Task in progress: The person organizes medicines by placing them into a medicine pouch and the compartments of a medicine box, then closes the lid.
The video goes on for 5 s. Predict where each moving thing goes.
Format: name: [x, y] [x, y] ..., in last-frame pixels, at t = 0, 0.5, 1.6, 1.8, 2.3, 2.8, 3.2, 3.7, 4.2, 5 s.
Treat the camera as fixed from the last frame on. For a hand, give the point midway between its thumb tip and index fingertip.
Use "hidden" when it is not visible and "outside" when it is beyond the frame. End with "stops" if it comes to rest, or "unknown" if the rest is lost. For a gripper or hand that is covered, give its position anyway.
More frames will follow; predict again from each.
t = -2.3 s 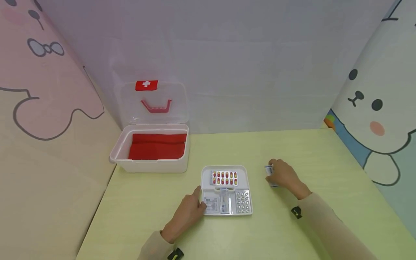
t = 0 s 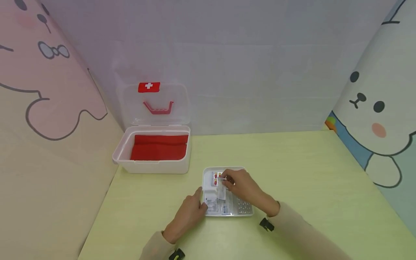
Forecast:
small white and blue medicine packet: [222, 188] [214, 201] [214, 201] [214, 201] [214, 201] [213, 200] [214, 200] [213, 196] [208, 185] [176, 163]
white compartment tray with medicines: [227, 192] [227, 192] [227, 192] [227, 192] [226, 192] [226, 192] [226, 191] [226, 188] [222, 174] [190, 152]
left hand: [202, 195] [201, 196] [201, 195] [201, 195] [201, 195] [201, 195] [201, 195] [201, 192] [196, 181] [167, 159]
right hand: [222, 182] [212, 192] [241, 185] [249, 193] [249, 201] [249, 201] [249, 198] [250, 193] [248, 180] [218, 158]

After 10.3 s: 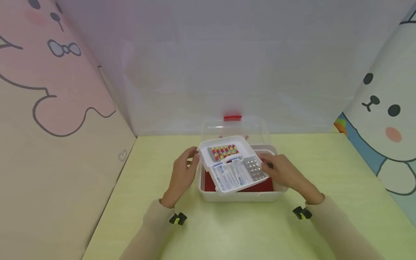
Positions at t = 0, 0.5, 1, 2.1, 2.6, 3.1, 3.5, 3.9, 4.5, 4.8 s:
small white and blue medicine packet: [224, 178] [240, 192] [242, 197] [244, 170] [242, 178] [242, 180] [243, 181] [239, 183] [238, 186] [238, 187]
white compartment tray with medicines: [233, 163] [234, 173] [233, 178] [230, 157] [228, 166] [228, 167] [229, 168] [226, 170] stops
left hand: [197, 152] [204, 150] [212, 161] [203, 150] [203, 161] [203, 163] [202, 164] [200, 166] stops
right hand: [258, 162] [258, 158] [256, 158] [253, 149] [250, 157] [250, 159] [251, 159] [247, 162] [247, 166] [247, 166]

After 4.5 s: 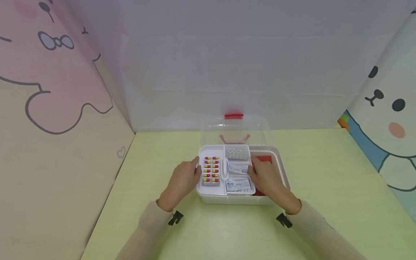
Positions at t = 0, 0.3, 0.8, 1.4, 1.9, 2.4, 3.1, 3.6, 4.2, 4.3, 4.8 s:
left hand: [199, 163] [199, 163] [199, 163] [198, 159] [190, 132] [195, 135] [201, 140] [202, 135] [201, 127] [201, 126] [197, 127]
right hand: [248, 163] [247, 163] [247, 163] [246, 161] [271, 136] [278, 132] [269, 142] [271, 136] [278, 126] [280, 126] [287, 132]

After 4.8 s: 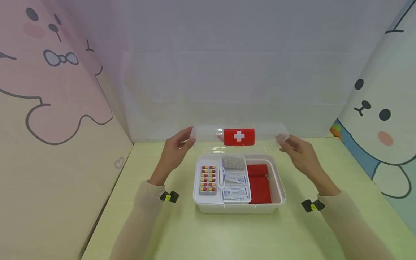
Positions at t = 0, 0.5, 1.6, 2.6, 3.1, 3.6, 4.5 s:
white first aid box with clear hinged lid: [239, 182] [239, 182] [239, 179] [240, 172] stops
left hand: [193, 135] [194, 148] [195, 179] [211, 181] stops
right hand: [279, 140] [274, 152] [243, 196] [242, 202] [240, 189] stops

